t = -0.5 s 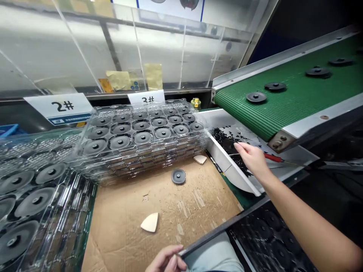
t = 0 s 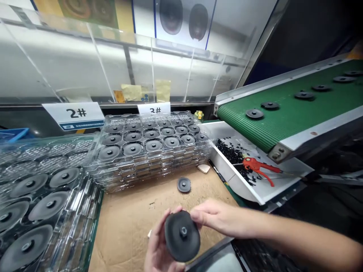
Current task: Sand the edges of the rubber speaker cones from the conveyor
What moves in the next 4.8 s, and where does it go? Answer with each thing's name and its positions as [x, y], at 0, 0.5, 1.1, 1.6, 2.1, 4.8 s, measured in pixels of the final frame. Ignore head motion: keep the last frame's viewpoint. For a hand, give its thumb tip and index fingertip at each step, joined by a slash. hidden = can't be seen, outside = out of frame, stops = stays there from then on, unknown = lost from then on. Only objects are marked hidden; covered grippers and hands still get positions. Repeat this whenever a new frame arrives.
black rubber speaker cone: [183, 235] [154, 254] [140, 255] [129, 260] [158, 262] hidden
black rubber speaker cone: [255, 114] [251, 114] [203, 189] stops
white wedge-shaped sanding sponge: [150, 234] [150, 234] [150, 234] [151, 235] [151, 238] outside
left hand: [181, 260]/[168, 213] [136, 262]/[142, 236] [124, 268]/[135, 239] outside/[127, 243] [161, 259]/[159, 234] unknown
right hand: [184, 212]/[191, 225] [249, 99]/[246, 101] [197, 199]/[196, 182] [152, 244]/[147, 245] [157, 252]/[143, 253] outside

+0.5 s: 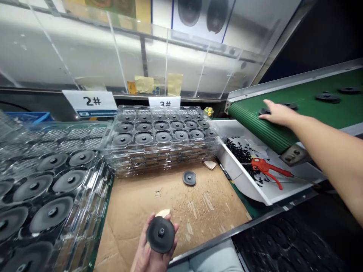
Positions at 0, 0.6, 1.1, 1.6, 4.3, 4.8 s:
black rubber speaker cone: [161, 233] [147, 234] [137, 237] [165, 240] hidden [165, 249]
black rubber speaker cone: [265, 113] [208, 184] stops
white wedge-shaped sanding sponge: [163, 213] [163, 213] [162, 215] [160, 218] [159, 259] [180, 227]
left hand: [144, 237]/[150, 217] [134, 242]/[142, 220] [128, 244]/[135, 223] [169, 237]/[166, 217] unknown
right hand: [265, 96]/[262, 98] [202, 192]/[202, 176] [157, 226]/[153, 227] [165, 231]/[153, 229] [173, 247]/[155, 254] [183, 221]/[176, 218]

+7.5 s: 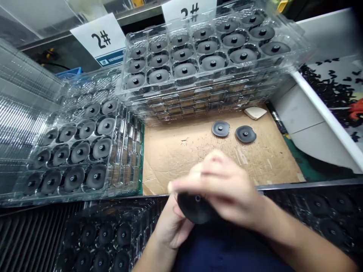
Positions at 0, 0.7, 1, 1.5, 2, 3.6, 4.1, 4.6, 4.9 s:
black rubber speaker cone: [197, 202] [191, 197] [197, 198] [185, 187] [188, 193] [196, 208] [187, 199] [180, 192] [182, 182]
white wedge-shaped sanding sponge: [177, 187] [213, 175] [213, 178] [207, 170] [180, 181] [212, 176] [164, 231] [201, 163] [209, 169]
left hand: [194, 199]/[199, 175] [181, 204]/[190, 176] [192, 204]/[197, 175] [174, 191]/[180, 169] [183, 188]/[186, 168] [183, 208]/[203, 184] unknown
right hand: [195, 189]/[173, 193] [215, 175]/[209, 167] [222, 180]/[207, 172] [206, 172]/[197, 169] [202, 182]/[187, 168] [215, 176]/[206, 170] [188, 224]/[169, 222] [202, 167]/[192, 164] [205, 175]/[195, 164]

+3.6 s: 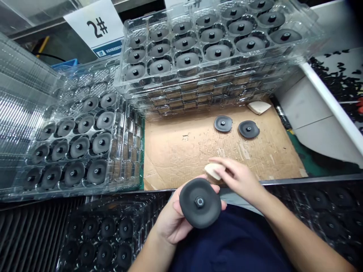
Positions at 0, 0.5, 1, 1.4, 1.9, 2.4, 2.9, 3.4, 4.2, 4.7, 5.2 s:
black rubber speaker cone: [200, 202] [191, 194] [183, 187] [184, 177] [189, 184] [196, 194] [204, 193] [200, 196] [187, 171] [188, 181] [189, 185]
white wedge-shaped sanding sponge: [214, 171] [168, 227] [203, 158] [212, 164] [177, 192] [208, 156] [215, 164] [203, 176] [217, 155] [194, 192] [213, 164]
right hand: [217, 171]/[208, 165] [194, 219]/[173, 217] [204, 162]/[194, 159] [208, 170]/[198, 159] [197, 198]/[178, 189] [212, 158]/[198, 156] [229, 172]/[210, 163] [205, 177]/[186, 183] [212, 161]/[201, 150] [202, 192]/[186, 188] [213, 162]/[204, 158]

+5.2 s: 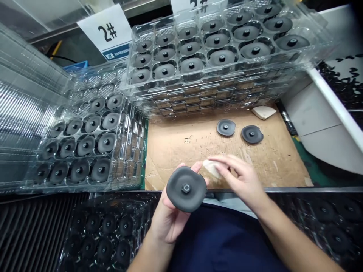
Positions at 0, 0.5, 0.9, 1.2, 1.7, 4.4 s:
black rubber speaker cone: [187, 189] [200, 204] [190, 191] [188, 188] [191, 182] [192, 188]
white wedge-shaped sanding sponge: [212, 168] [187, 196] [207, 199] [224, 187] [186, 183] [203, 163]
left hand: [170, 202]/[182, 169] [189, 201]/[203, 176] [186, 203]/[189, 170] [184, 204]/[183, 167] [189, 192]/[185, 167] [195, 199]/[187, 167]
right hand: [213, 167]/[204, 162] [211, 196]/[190, 205] [211, 203]/[193, 201] [224, 186]/[214, 177] [210, 189]/[190, 188] [206, 168]/[191, 169]

